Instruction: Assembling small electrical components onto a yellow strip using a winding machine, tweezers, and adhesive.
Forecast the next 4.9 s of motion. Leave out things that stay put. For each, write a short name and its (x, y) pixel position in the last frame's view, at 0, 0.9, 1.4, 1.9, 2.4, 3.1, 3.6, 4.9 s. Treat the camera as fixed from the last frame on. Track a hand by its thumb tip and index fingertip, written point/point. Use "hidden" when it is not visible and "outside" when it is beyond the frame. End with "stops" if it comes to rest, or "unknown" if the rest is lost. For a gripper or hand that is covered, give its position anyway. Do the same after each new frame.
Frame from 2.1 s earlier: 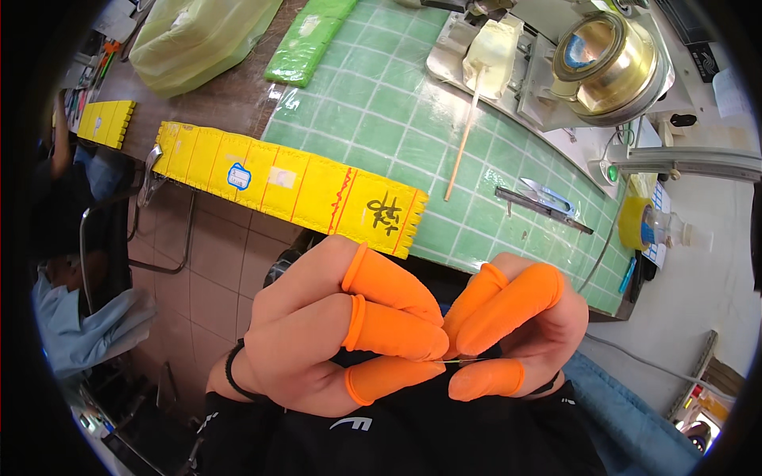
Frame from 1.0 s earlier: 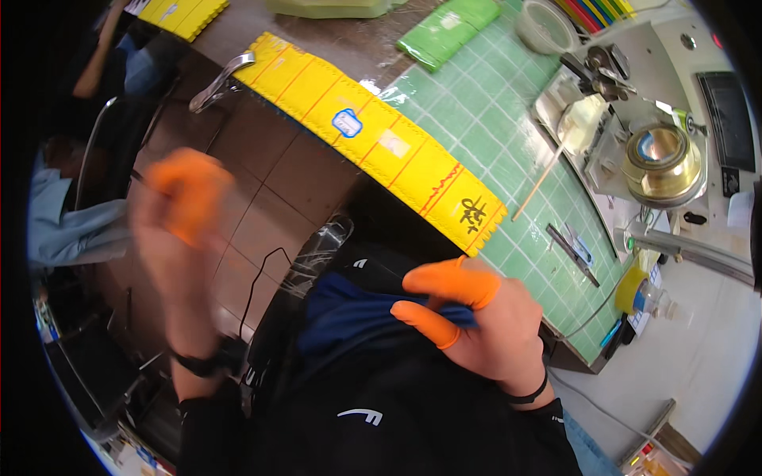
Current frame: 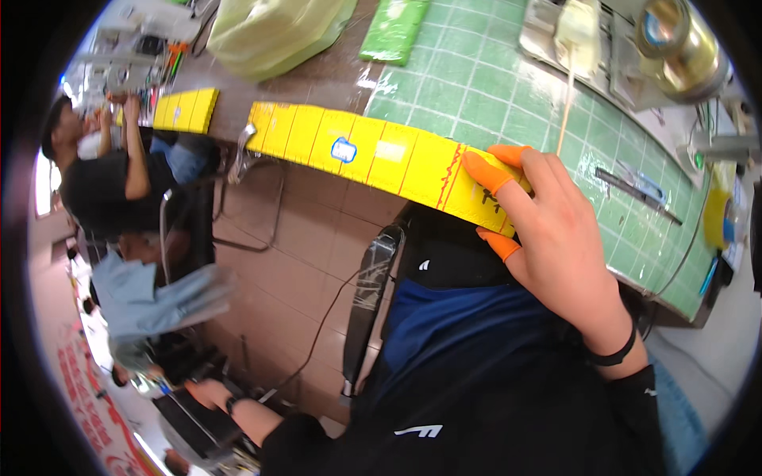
left hand: (191, 380)/(185, 379) (354, 224)/(350, 196) (358, 215)/(356, 196) (355, 216)/(355, 202) outside unknown
right hand: (505, 226)/(487, 162) (493, 233)/(473, 170) unknown

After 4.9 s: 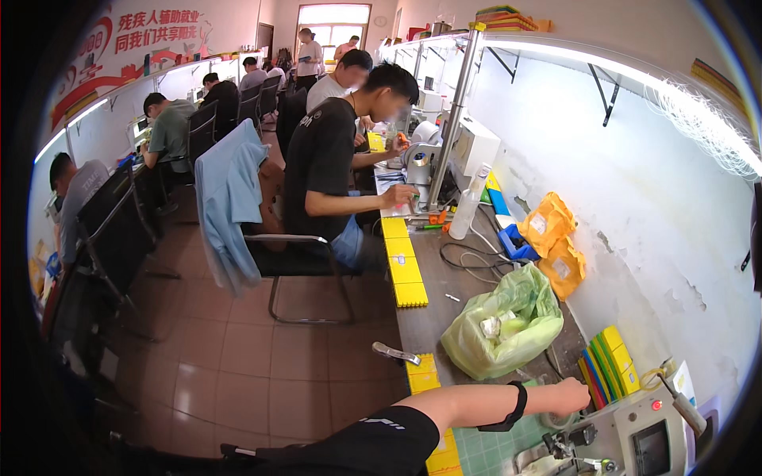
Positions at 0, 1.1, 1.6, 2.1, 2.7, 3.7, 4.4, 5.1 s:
left hand: (564, 409)/(567, 408) (558, 413)/(562, 412) (558, 410)/(562, 407) (564, 412)/(564, 412) (564, 414)/(563, 408) outside (502, 473)/(502, 472) outside

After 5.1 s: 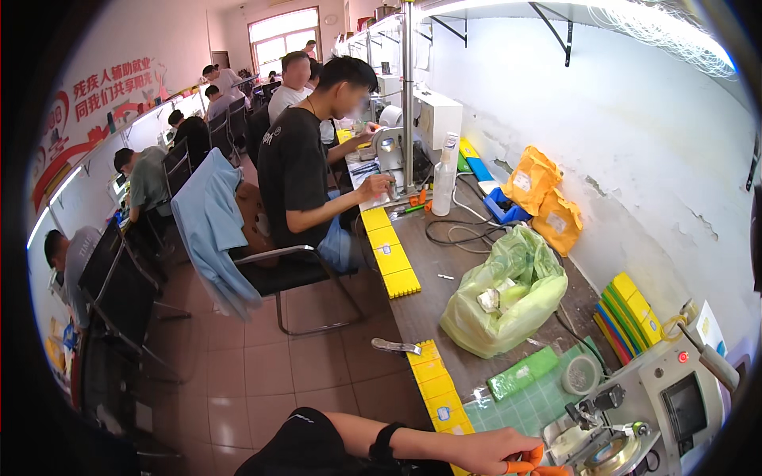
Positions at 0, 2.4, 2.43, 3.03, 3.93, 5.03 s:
left hand: (526, 471)/(527, 466) outside outside (516, 471)/(520, 463) outside/(518, 475) (585, 413)/(596, 412)
right hand: (535, 474)/(540, 472) outside outside (528, 470)/(532, 463) outside (582, 434)/(590, 427)

